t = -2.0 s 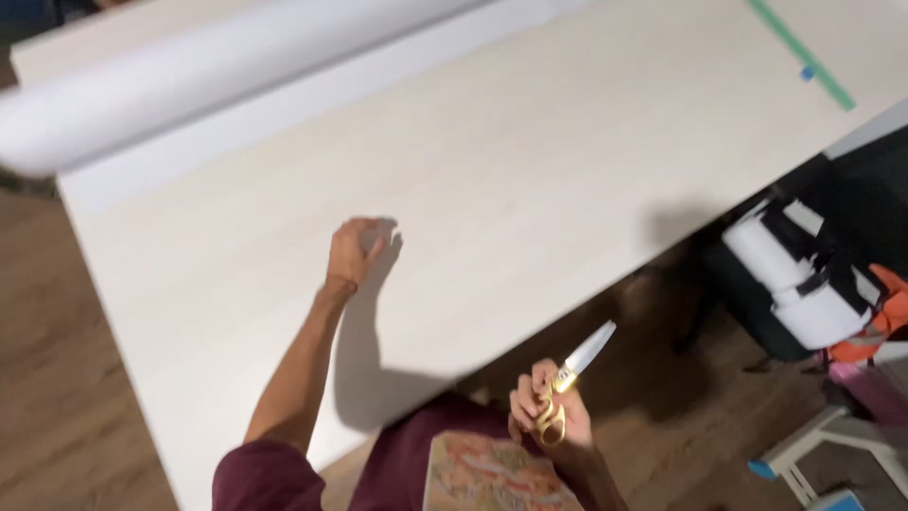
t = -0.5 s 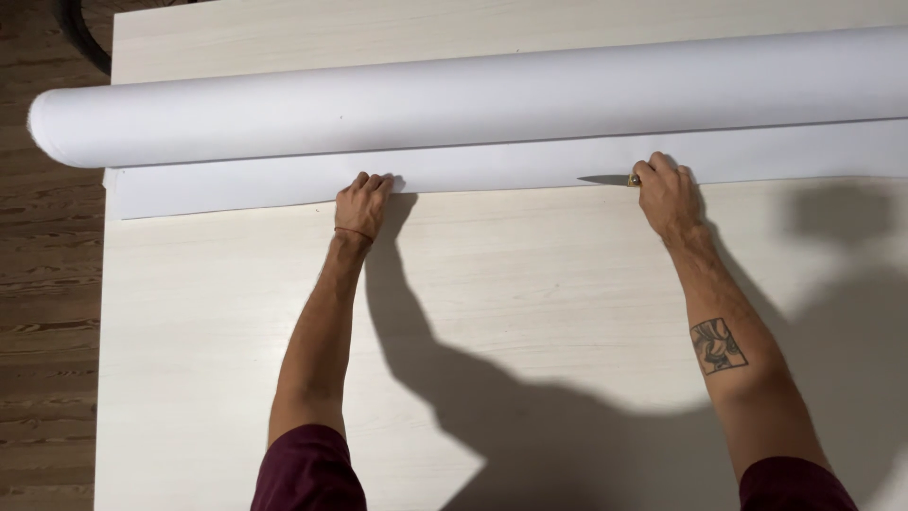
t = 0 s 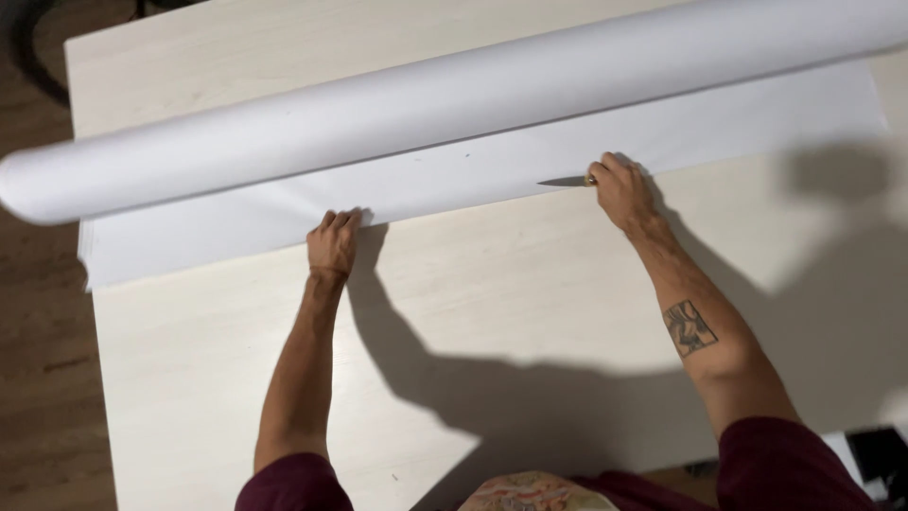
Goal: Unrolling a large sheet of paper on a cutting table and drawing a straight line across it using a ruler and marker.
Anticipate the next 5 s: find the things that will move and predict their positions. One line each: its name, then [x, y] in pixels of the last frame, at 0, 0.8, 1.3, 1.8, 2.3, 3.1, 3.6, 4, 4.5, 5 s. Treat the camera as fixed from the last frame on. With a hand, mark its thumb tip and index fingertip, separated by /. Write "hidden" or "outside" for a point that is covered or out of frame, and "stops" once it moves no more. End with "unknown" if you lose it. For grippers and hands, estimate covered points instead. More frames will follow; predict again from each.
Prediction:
large white paper roll: [461, 97] [517, 147] [503, 243] [478, 254] [461, 227] [459, 127] [460, 73] [454, 44] [419, 8] outside
gold-handled scissors: [586, 180] [651, 215] [676, 293] [685, 304] [671, 291] [578, 74] [552, 45] [527, 46] outside outside
left hand: [353, 221]/[360, 212] [416, 245]/[423, 239] [432, 294]/[440, 287] [456, 327]/[427, 297] [450, 252]/[423, 211] [464, 144]/[441, 121] [472, 87]/[442, 41] [476, 50]/[452, 15] [484, 44]/outside outside
right hand: [594, 175]/[595, 181] [657, 214]/[656, 214] [680, 292]/[673, 285] [691, 304]/[682, 296] [654, 313]/[657, 291] [595, 74]/[573, 63] [562, 35]/[546, 30] [535, 42]/[518, 7] outside outside

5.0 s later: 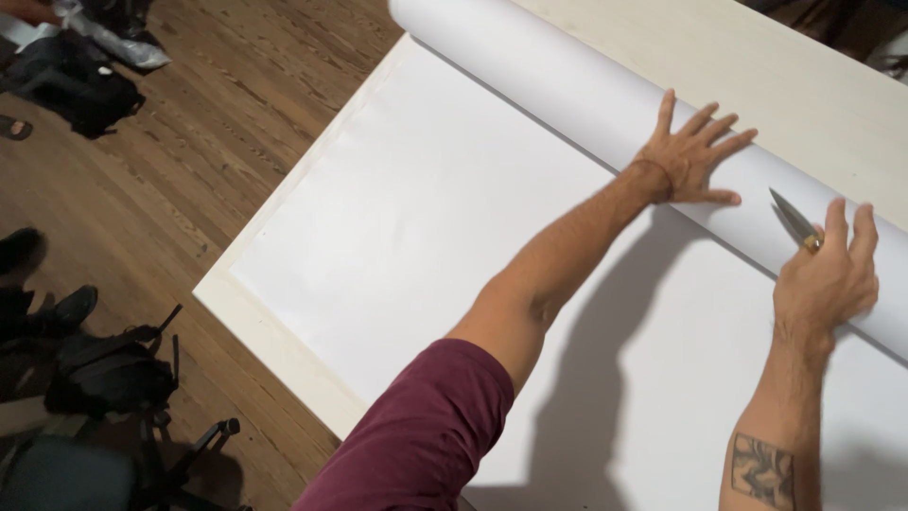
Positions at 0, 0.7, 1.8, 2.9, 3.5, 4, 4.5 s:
large white paper roll: [695, 153] [729, 111] [740, 124] [671, 75] stops
gold-handled scissors: [809, 240] [886, 113] [887, 116] hidden hidden [880, 331] outside
left hand: [744, 202]/[756, 131] [773, 174]/[798, 94] [771, 178]/[798, 98] [530, 471]/[543, 416] [531, 476]/[540, 418] [523, 471]/[530, 419] [537, 478]/[543, 425]
right hand: [823, 224]/[838, 201] [879, 131]/[886, 132] [878, 135]/[882, 132] unknown

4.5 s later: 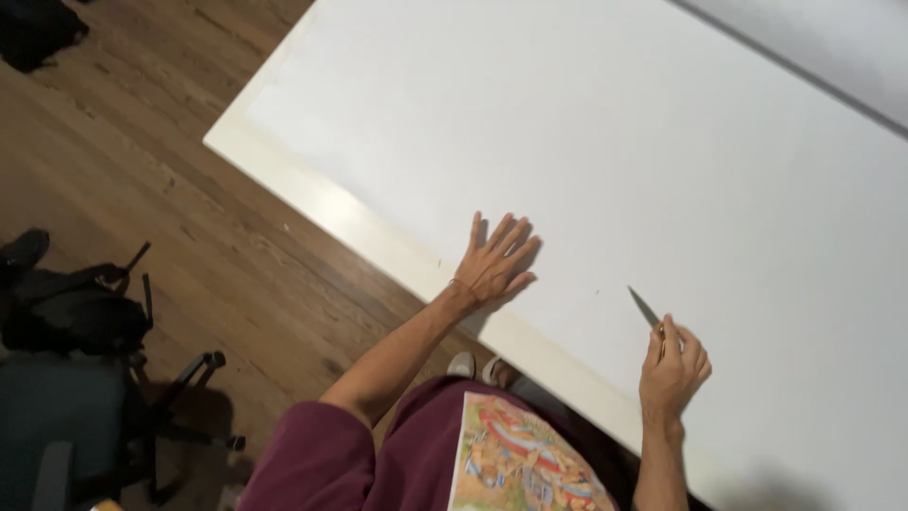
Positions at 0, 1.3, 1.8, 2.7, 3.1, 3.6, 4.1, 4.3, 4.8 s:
gold-handled scissors: [657, 325] [585, 341] [903, 476] outside outside outside hidden hidden hidden
green plastic ruler: hidden [858, 419] [858, 419] [858, 419] [849, 379] [785, 346] [576, 394] [505, 407] [394, 261]
small blue marking chalk: hidden [831, 444] [831, 444] hidden hidden [803, 405] [641, 441] [575, 420] hidden
left hand: [538, 285]/[542, 238] [470, 320]/[483, 290] [576, 420]/[604, 410] [594, 397]/[605, 384] [591, 390]/[601, 376] [595, 380]/[596, 364] [558, 335]/[556, 293] [455, 314]/[433, 265] [353, 213]/[333, 194]
right hand: [651, 331]/[666, 314] [561, 350]/[578, 342] [832, 486]/[857, 493] [829, 412]/[840, 411] [795, 406]/[815, 421] [747, 385]/[757, 391] [602, 367]/[611, 364] [579, 362]/[583, 356] [494, 273]/[500, 244]

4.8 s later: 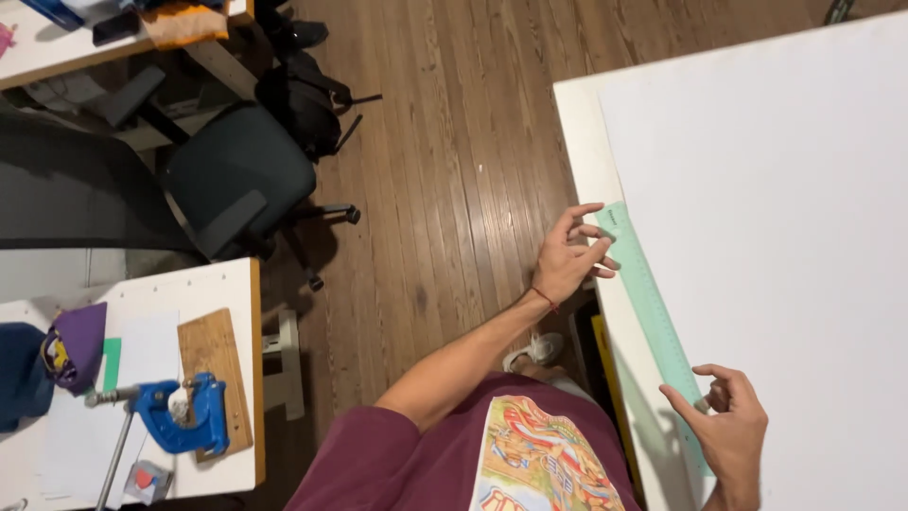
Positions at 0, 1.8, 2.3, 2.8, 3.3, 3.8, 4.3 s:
green plastic ruler: [657, 334] [669, 100] [669, 100] [669, 100] [605, 194] stops
left hand: [610, 239]/[602, 207] outside outside outside [592, 204]/[620, 188] [582, 186]/[597, 170] [584, 181]/[592, 164]

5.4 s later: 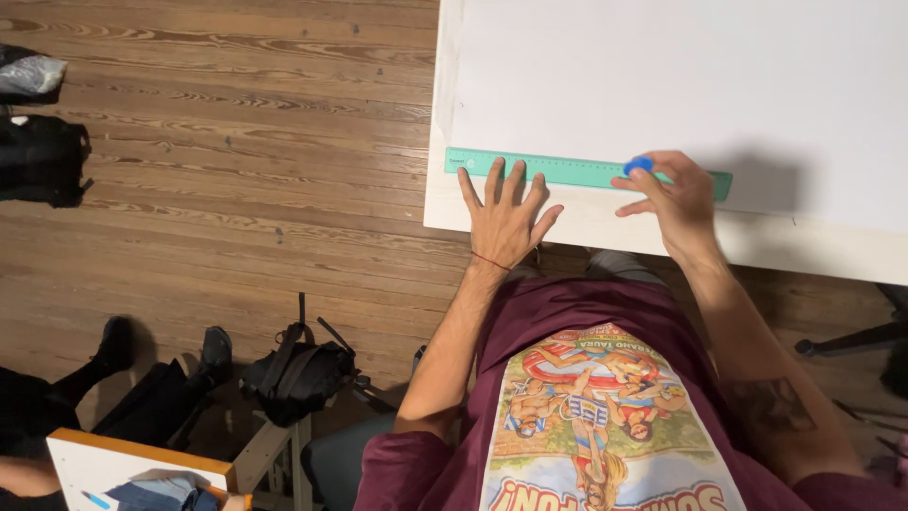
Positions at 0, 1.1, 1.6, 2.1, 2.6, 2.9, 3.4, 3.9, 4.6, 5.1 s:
green plastic ruler: [587, 173] [506, 126] [485, 83] [480, 66] [478, 64] [477, 65] [480, 56] [482, 29] [476, 26] [478, 19]
small blue marking chalk: [638, 166] [561, 232] [508, 248] [475, 228] [473, 222] [476, 222] [479, 222] [490, 165] outside outside
left hand: [560, 206]/[541, 179] [534, 155]/[507, 123] [506, 43]/outside [504, 48]/outside [502, 45]/outside [503, 47]/outside [507, 56]/outside [505, 56]/outside [494, 50]/outside [497, 44]/outside
right hand: [633, 171]/[637, 157] [563, 230]/[551, 214] [510, 245]/[497, 235] [476, 220]/[477, 218] [474, 217]/[474, 215] [479, 216]/[479, 216] [485, 217]/[482, 212] [496, 160]/[492, 159] outside outside

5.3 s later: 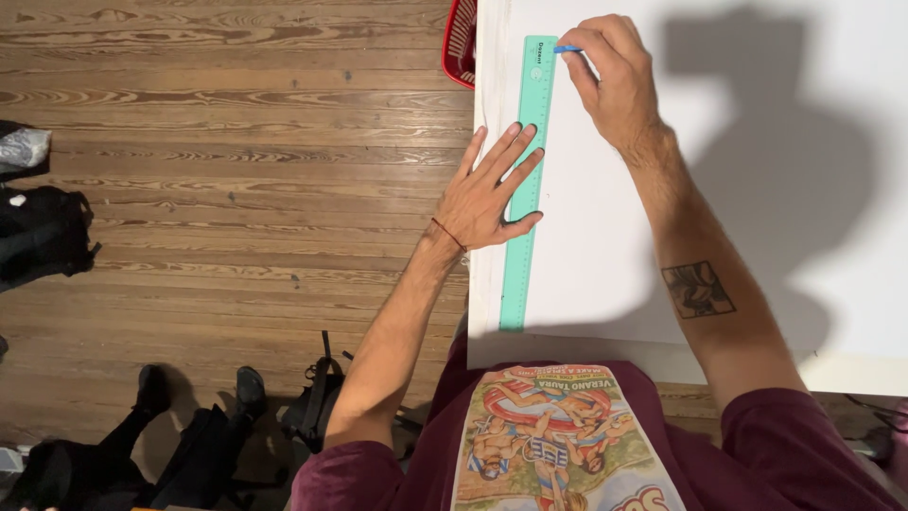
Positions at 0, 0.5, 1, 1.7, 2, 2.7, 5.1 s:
green plastic ruler: [526, 187] [529, 178] [530, 178] [530, 178] [529, 176] [528, 178] [670, 256]
small blue marking chalk: [567, 48] [569, 47] [572, 44] [576, 28] [568, 27] [566, 30] hidden
left hand: [544, 211]/[544, 150] [549, 206]/[545, 143] [549, 206]/[545, 141] [549, 207]/[544, 142] [549, 204]/[543, 141] [548, 202]/[541, 139] [697, 253]/[690, 185]
right hand: [569, 47]/[564, 42] [572, 45]/[566, 42] [571, 43]/[567, 44] [579, 29]/[570, 24] [577, 26]/[569, 22] [583, 30]/[573, 27] [677, 374]/[679, 375]

